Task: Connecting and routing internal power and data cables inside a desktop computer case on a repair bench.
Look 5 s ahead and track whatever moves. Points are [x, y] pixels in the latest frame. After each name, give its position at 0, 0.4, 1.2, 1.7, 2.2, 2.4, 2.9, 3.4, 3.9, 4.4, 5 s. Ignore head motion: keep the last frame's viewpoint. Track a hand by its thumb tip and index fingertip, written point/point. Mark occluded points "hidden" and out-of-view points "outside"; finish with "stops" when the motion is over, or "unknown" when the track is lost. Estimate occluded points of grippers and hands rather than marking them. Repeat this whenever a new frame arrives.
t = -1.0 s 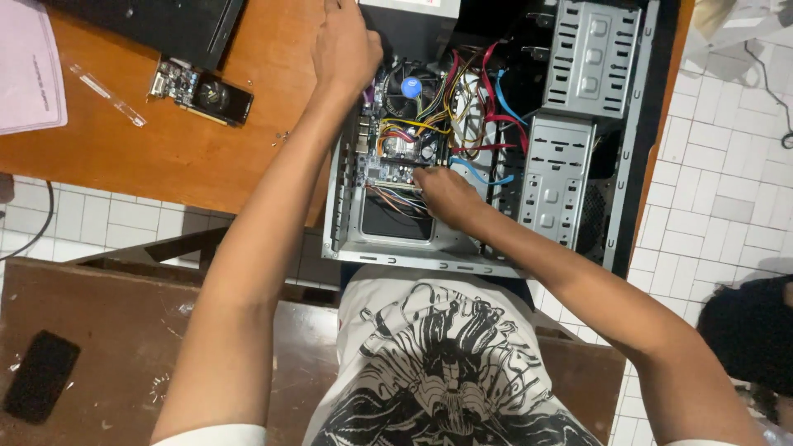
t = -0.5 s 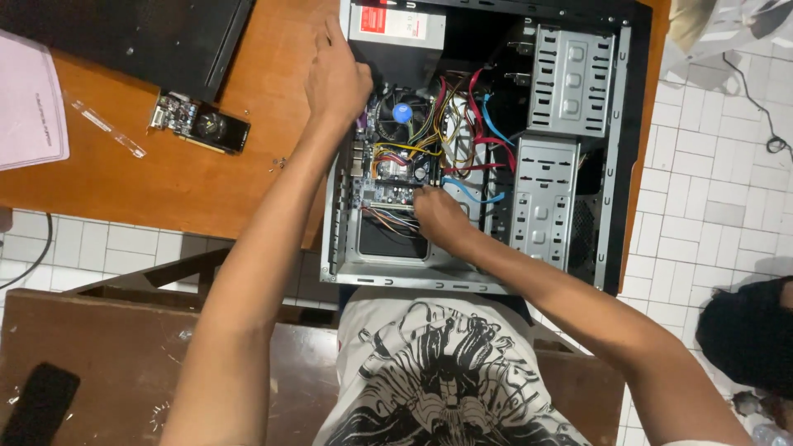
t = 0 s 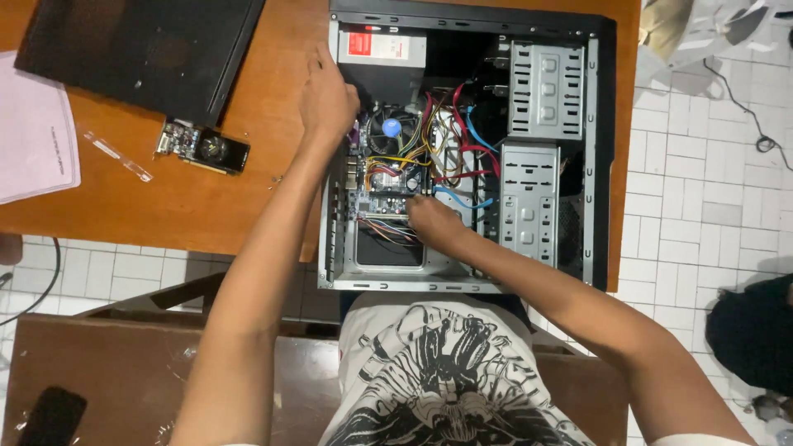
screwdriver with red and black handle: hidden hidden hidden [655, 156] [617, 149] [617, 145] [618, 148] [606, 186] [615, 185] [620, 185] [641, 175]
left hand: [343, 88]/[326, 50] [333, 90]/[323, 37] [342, 103]/[323, 40] [333, 89]/[322, 31] [260, 87]/[263, 79] [270, 166]/[266, 162] [281, 184]/[278, 177] [278, 184]/[276, 172] [275, 184]/[279, 182] [266, 187]/[270, 185] [266, 200]/[270, 190]
right hand: [425, 217]/[416, 224] [579, 132]/[576, 122] [597, 192]/[584, 195] [628, 172]/[635, 176] [574, 170]/[617, 171] [572, 166]/[615, 169] [572, 168]/[618, 168] [570, 213]/[606, 194] [574, 209]/[612, 192] [572, 208]/[616, 203] [623, 206]/[638, 196]

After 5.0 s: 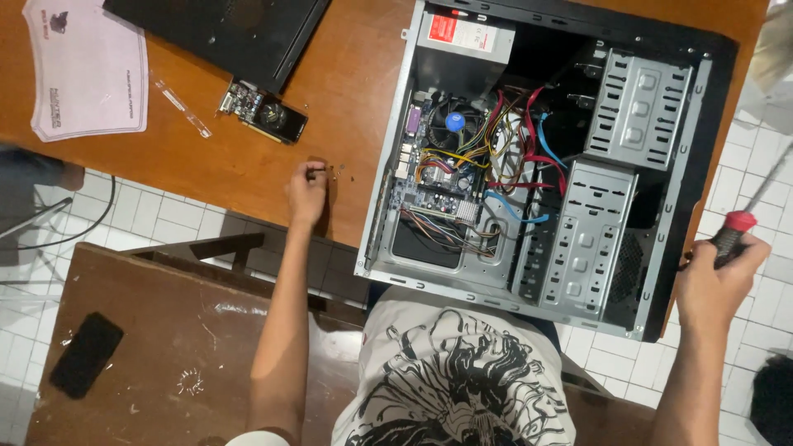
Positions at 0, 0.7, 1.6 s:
screwdriver with red and black handle: [741, 221] [470, 174] [406, 175]
small metal screw: [312, 173] [326, 192] [320, 203]
left hand: [318, 176]/[323, 166] [342, 182]/[342, 184] [330, 198]/[320, 190]
right hand: [710, 251]/[731, 242] [494, 187]/[510, 156] [416, 187]/[414, 160]

